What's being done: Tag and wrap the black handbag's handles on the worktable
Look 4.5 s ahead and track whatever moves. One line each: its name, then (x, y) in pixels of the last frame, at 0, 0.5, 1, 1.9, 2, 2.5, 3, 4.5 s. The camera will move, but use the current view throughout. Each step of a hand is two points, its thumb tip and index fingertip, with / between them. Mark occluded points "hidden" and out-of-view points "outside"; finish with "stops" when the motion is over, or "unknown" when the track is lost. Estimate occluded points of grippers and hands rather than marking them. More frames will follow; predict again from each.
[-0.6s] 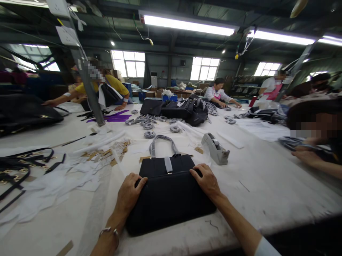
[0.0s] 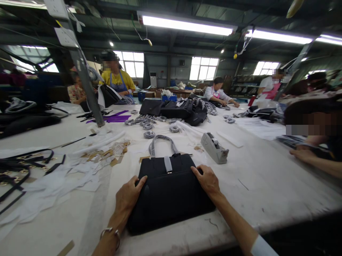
black handbag: (170, 193) (172, 194) (171, 193) (170, 195) (172, 197) (171, 199) (173, 197) (174, 167)
left hand: (144, 177)/(140, 183) (144, 177)/(142, 176) (166, 182)/(162, 177) (169, 186)/(165, 181) (168, 192)/(166, 182) (166, 193)/(165, 186) (168, 189)/(165, 182) (144, 166)/(145, 168)
right hand: (193, 167)/(197, 171) (193, 168)/(198, 172) (174, 172)/(180, 175) (167, 182)/(171, 180) (171, 189)/(171, 182) (175, 192)/(175, 186) (176, 187)/(176, 181) (200, 167)/(198, 168)

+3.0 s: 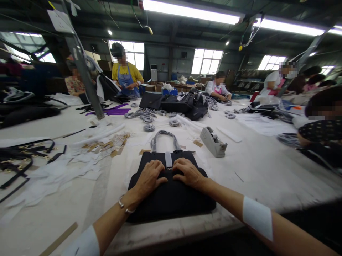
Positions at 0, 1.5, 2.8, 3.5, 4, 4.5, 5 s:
black handbag: (171, 186) (173, 160) (173, 167) (171, 159) (170, 151) (168, 146) (167, 142)
left hand: (166, 179)/(164, 173) (143, 157)/(144, 159) (170, 163)/(168, 158) (158, 165)/(164, 157) (158, 157)/(163, 152) (156, 152)/(162, 148) (156, 147)/(159, 146)
right hand: (174, 178)/(174, 172) (199, 159)/(196, 160) (179, 187)/(169, 161) (185, 167)/(184, 163) (170, 167)/(171, 162) (168, 161)/(170, 155) (167, 154)/(171, 149)

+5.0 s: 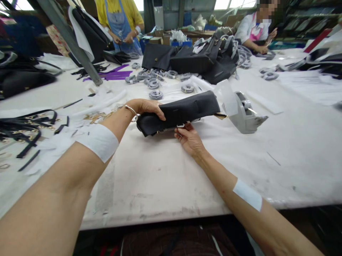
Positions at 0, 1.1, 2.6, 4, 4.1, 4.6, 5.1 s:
black handbag: (179, 114) (180, 115) (199, 214) hidden hidden (142, 198) (172, 156)
white foam roll: hidden hidden (190, 139) (216, 194) (204, 194) outside (292, 189)
left hand: (164, 121)/(167, 119) (165, 125)/(170, 120) (121, 212)/(135, 211) unknown
right hand: (178, 130)/(184, 123) (175, 135)/(179, 131) (258, 170)/(238, 165) (217, 209)/(210, 198) (215, 223)/(212, 214) (180, 133)/(169, 121) (276, 164)/(280, 164)

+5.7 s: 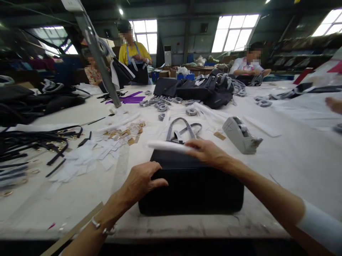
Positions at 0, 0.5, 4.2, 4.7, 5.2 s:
black handbag: (188, 179) (187, 176) (187, 163) (182, 156) (174, 152)
left hand: (166, 181)/(159, 174) (167, 172)/(163, 168) (184, 144)/(179, 146) (185, 149)/(181, 151) (173, 129)/(174, 124)
right hand: (191, 152)/(187, 149) (200, 174)/(202, 170) (217, 147)/(221, 150) (185, 125)/(182, 118) (186, 121)/(183, 120)

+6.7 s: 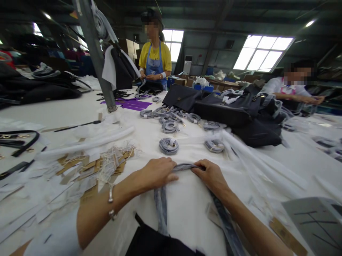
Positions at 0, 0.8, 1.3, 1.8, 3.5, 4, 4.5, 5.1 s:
black handbag: (163, 245) (177, 251) (179, 253) outside hidden hidden (177, 240) (165, 253)
coiled gray wrapped strap: (169, 146) (181, 149) (192, 182) (188, 179) hidden hidden hidden (197, 183)
left hand: (174, 170)/(176, 166) (178, 150)/(174, 149) (187, 171)/(186, 167) (186, 171)/(189, 168) unknown
right hand: (194, 168)/(193, 167) (194, 167)/(193, 168) (195, 166)/(194, 171) (192, 173)/(193, 169) (135, 176)/(137, 175) (144, 146)/(145, 145) (134, 149)/(137, 141) (100, 201)/(98, 206)

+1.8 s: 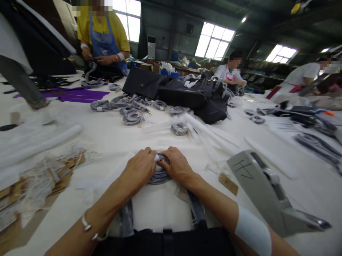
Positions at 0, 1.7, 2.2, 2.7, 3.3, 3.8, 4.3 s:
black handbag: (166, 243) hidden hidden (153, 227) (141, 246) (148, 231) (146, 238)
coiled gray wrapped strap: (158, 169) hidden hidden hidden (167, 169) (168, 170) (165, 176)
white paper strip: hidden hidden hidden hidden hidden (42, 203) (77, 189)
right hand: (161, 162)/(162, 158) (91, 185)/(96, 184) (98, 148)/(100, 146) (82, 154)/(87, 144) (32, 237)/(32, 244) (49, 202)/(34, 206) (113, 168)/(110, 169)

